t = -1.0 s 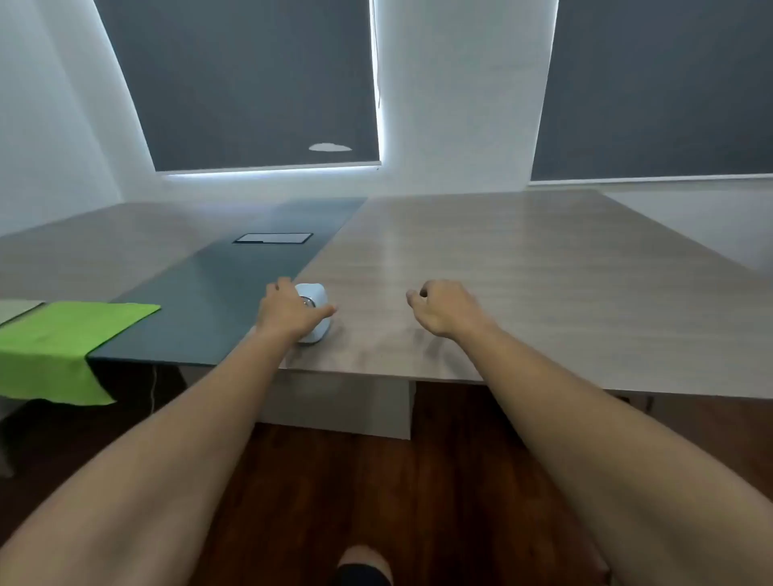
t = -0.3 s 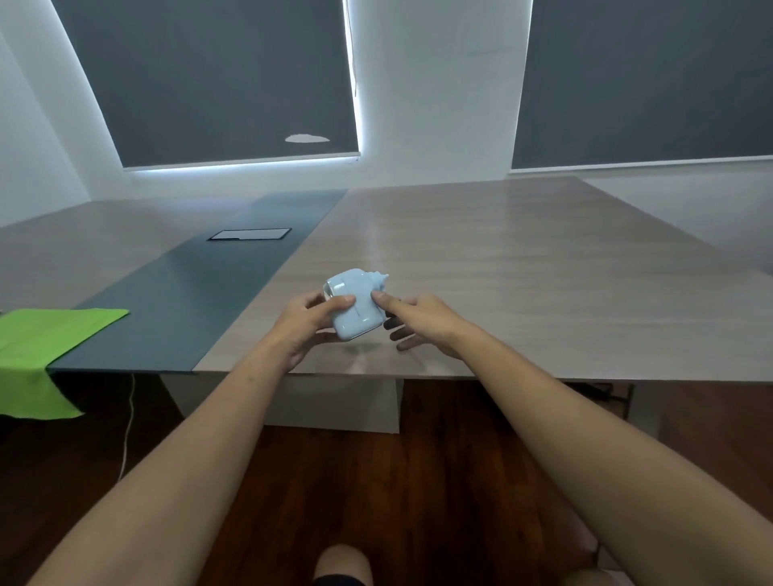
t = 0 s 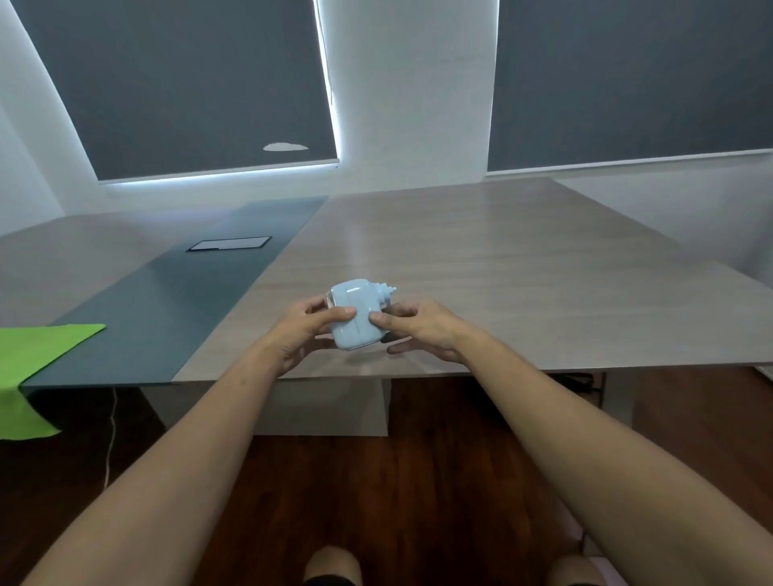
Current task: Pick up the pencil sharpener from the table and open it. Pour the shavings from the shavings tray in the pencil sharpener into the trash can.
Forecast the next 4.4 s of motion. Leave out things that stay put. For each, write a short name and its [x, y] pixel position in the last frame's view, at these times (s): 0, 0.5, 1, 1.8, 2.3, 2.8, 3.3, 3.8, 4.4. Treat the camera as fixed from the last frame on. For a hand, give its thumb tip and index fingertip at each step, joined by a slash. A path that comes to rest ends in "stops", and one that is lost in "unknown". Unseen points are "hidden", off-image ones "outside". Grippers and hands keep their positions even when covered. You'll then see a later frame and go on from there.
light blue pencil sharpener: [358, 313] [393, 308] [403, 311] [384, 309] [378, 305] stops
translucent blue shavings tray: hidden hidden hidden [458, 321] [543, 322] outside outside outside outside
left hand: [356, 315]/[357, 302] [393, 316]/[393, 295] [397, 320]/[401, 297] [392, 324]/[372, 296] [472, 265]/[437, 250] outside/[752, 400] outside outside outside
right hand: [372, 318]/[372, 321] [400, 323]/[401, 309] [414, 332]/[415, 314] [462, 333]/[471, 308] [550, 337]/[561, 307] outside outside outside outside

